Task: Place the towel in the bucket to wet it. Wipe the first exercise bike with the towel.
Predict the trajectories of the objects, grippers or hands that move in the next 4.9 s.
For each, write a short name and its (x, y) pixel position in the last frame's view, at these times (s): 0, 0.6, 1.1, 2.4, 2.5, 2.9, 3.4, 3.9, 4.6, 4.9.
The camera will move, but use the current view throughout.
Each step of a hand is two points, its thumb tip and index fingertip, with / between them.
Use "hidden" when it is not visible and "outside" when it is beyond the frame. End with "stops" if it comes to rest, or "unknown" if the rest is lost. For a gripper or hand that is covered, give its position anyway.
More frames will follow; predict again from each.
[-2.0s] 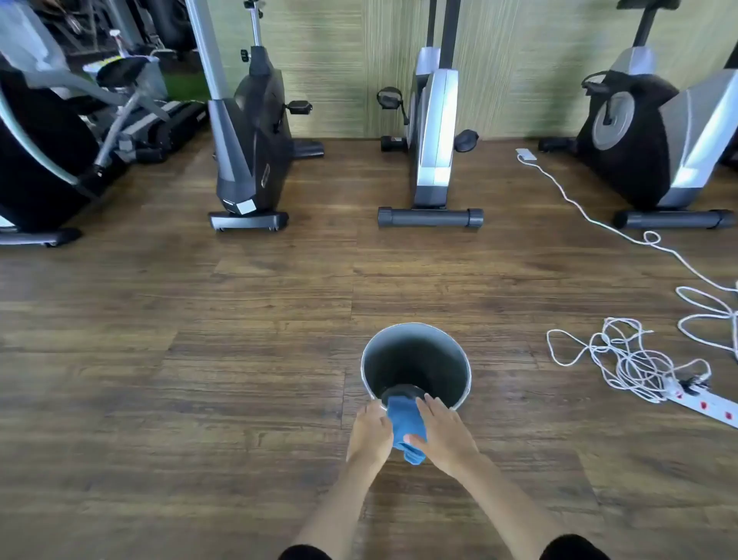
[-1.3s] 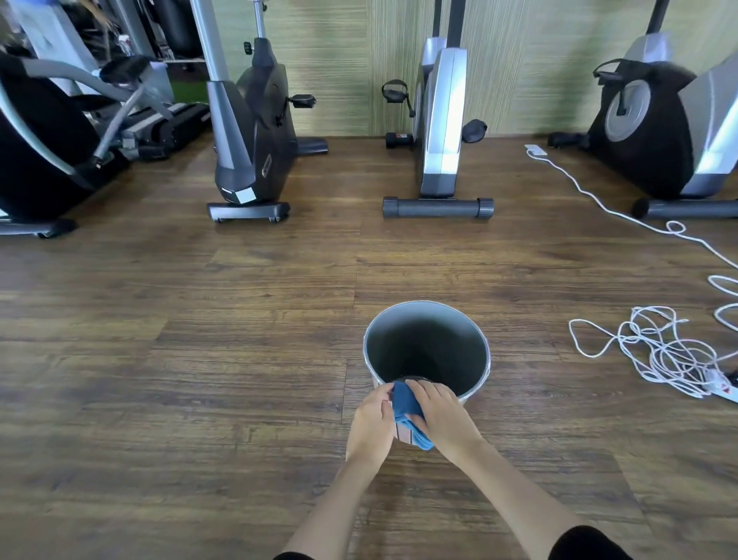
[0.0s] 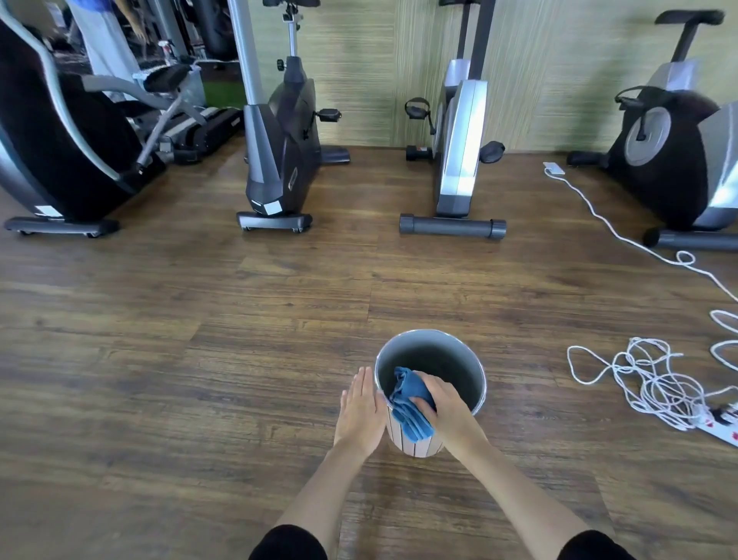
blue towel: (411, 404) (380, 203) outside outside outside outside outside outside outside outside
left hand: (376, 387)/(366, 363) (298, 155)/(279, 144) outside outside outside outside outside outside outside outside
right hand: (413, 395)/(413, 370) (376, 175)/(383, 158) outside outside outside outside outside outside outside outside

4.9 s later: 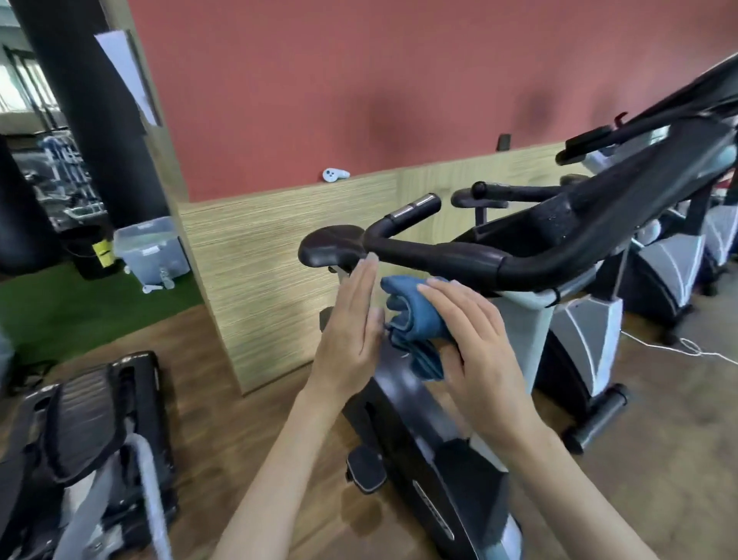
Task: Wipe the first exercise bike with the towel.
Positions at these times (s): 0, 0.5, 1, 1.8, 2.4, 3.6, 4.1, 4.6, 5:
blue towel: (417, 323) (561, 225) (582, 233) (552, 238) (557, 236) (556, 242) (622, 168) (571, 221) (557, 233)
left hand: (381, 299)/(374, 256) (482, 224)/(492, 179) (480, 229)/(511, 190) (488, 244)/(497, 258) (483, 259)/(492, 262) (483, 263)/(498, 263) (483, 268)/(503, 261) (481, 267)/(495, 242) (479, 262)/(494, 243)
right hand: (457, 333)/(431, 279) (615, 246)/(584, 172) (607, 251)/(552, 210) (538, 231)/(551, 234) (548, 220)/(569, 232) (531, 248)/(554, 248) (603, 171)/(612, 180) (565, 237)/(560, 218) (535, 237)/(532, 212)

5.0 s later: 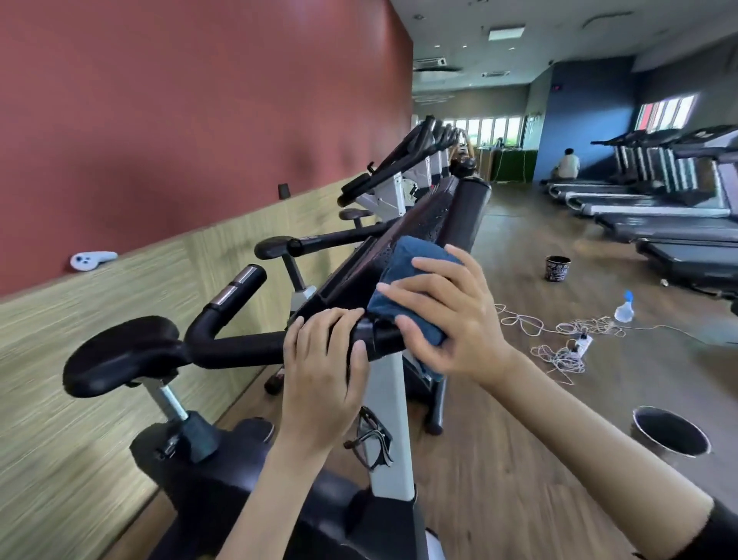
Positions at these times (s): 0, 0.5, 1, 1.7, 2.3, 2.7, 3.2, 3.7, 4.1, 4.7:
blue towel: (415, 289) (440, 245) (431, 279) (475, 225) (461, 244) (364, 340) (390, 323) (410, 309) (396, 321) (362, 337)
left hand: (354, 336)/(354, 308) (373, 338)/(362, 308) (374, 344)/(349, 312) (354, 359)/(339, 317) (358, 364)/(347, 325) (335, 371)/(282, 342) (329, 361)/(295, 326) (337, 362)/(303, 323) (321, 368)/(298, 326) (270, 361)/(262, 320)
right hand: (400, 298)/(385, 274) (441, 261)/(419, 236) (418, 307)/(412, 284) (474, 238)/(455, 225) (453, 258)/(453, 235) (348, 365)/(341, 361) (364, 348)/(374, 334) (401, 324)/(390, 285) (364, 334)/(373, 308) (331, 324)/(353, 305)

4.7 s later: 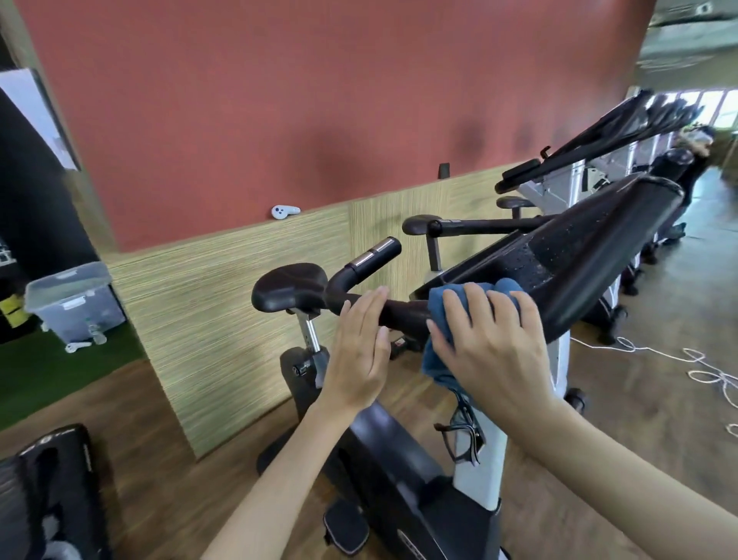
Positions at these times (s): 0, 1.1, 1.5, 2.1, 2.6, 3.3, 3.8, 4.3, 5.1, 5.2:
blue towel: (467, 329) (452, 328) (421, 311) (387, 307) (405, 311) (381, 307) (345, 301) (348, 299) (339, 287) (342, 283)
left hand: (381, 324)/(383, 288) (371, 304)/(383, 292) (373, 310)/(383, 294) (348, 300)/(370, 291) (347, 302)/(367, 293) (330, 284)/(353, 278) (336, 285)/(356, 272) (332, 280)/(355, 271) (364, 261)/(382, 251) (365, 260)/(384, 251)
right hand: (440, 307)/(467, 295) (447, 305)/(466, 306) (405, 295)/(425, 294) (372, 287)/(392, 302) (398, 286)/(414, 303) (381, 282)/(398, 296) (347, 280)/(367, 288) (349, 279)/(364, 291) (342, 274)/(352, 285) (346, 269)/(356, 280)

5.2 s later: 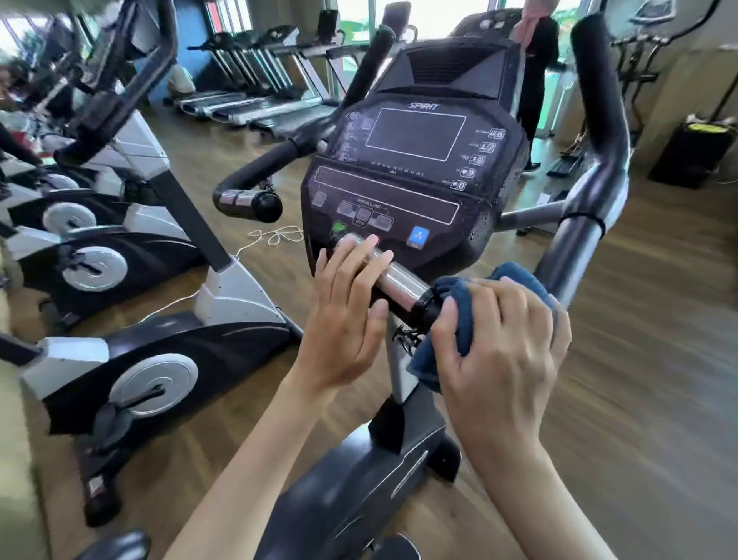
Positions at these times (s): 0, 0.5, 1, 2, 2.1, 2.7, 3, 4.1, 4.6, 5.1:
blue towel: (475, 318) (443, 320) (370, 249) (422, 296) (428, 301) (413, 294) (490, 331) (551, 310) (572, 257) (557, 314)
left hand: (379, 288)/(386, 248) (348, 278)/(345, 231) (300, 258)/(327, 220) (285, 260)/(341, 234) (285, 260)/(341, 234) (319, 271)/(328, 227) (389, 314)/(389, 264) (449, 334)/(445, 286) (443, 337)/(442, 286) (459, 340)/(456, 303)
right hand: (461, 296)/(469, 293) (420, 315)/(443, 279) (349, 245)/(370, 223) (421, 314)/(410, 270) (424, 316)/(421, 273) (404, 314)/(398, 272) (487, 332)/(472, 302) (544, 316)/(533, 298) (573, 244)/(562, 234) (543, 326)/(538, 291)

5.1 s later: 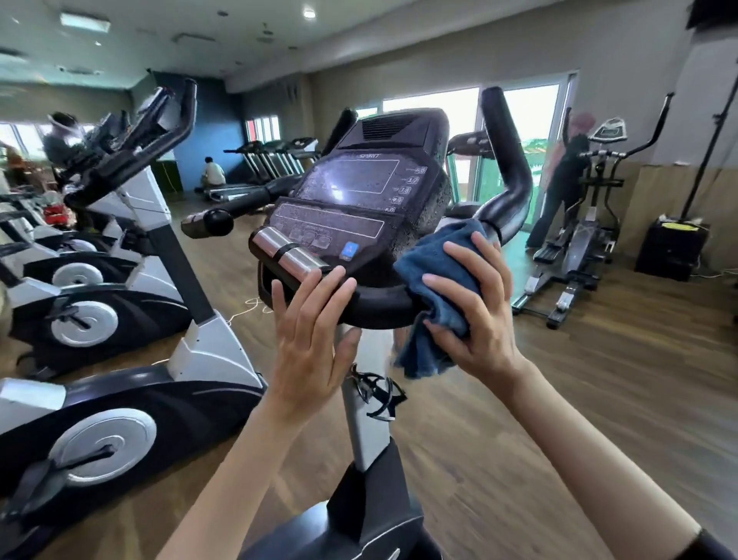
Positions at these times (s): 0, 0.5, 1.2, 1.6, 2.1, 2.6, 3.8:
blue towel: (441, 289) (440, 300) (407, 310) (407, 309) (428, 287) (490, 245) (458, 252)
left hand: (352, 315)/(346, 275) (334, 314)/(341, 267) (336, 342)/(359, 283) (343, 344)/(361, 288) (394, 336)/(391, 287) (399, 334)/(414, 292) (391, 361)/(403, 298)
right hand: (429, 301)/(423, 267) (438, 299)/(442, 254) (386, 307)/(391, 289) (389, 313)/(398, 281) (420, 271)/(443, 287) (483, 242)/(511, 216) (452, 249)/(482, 232)

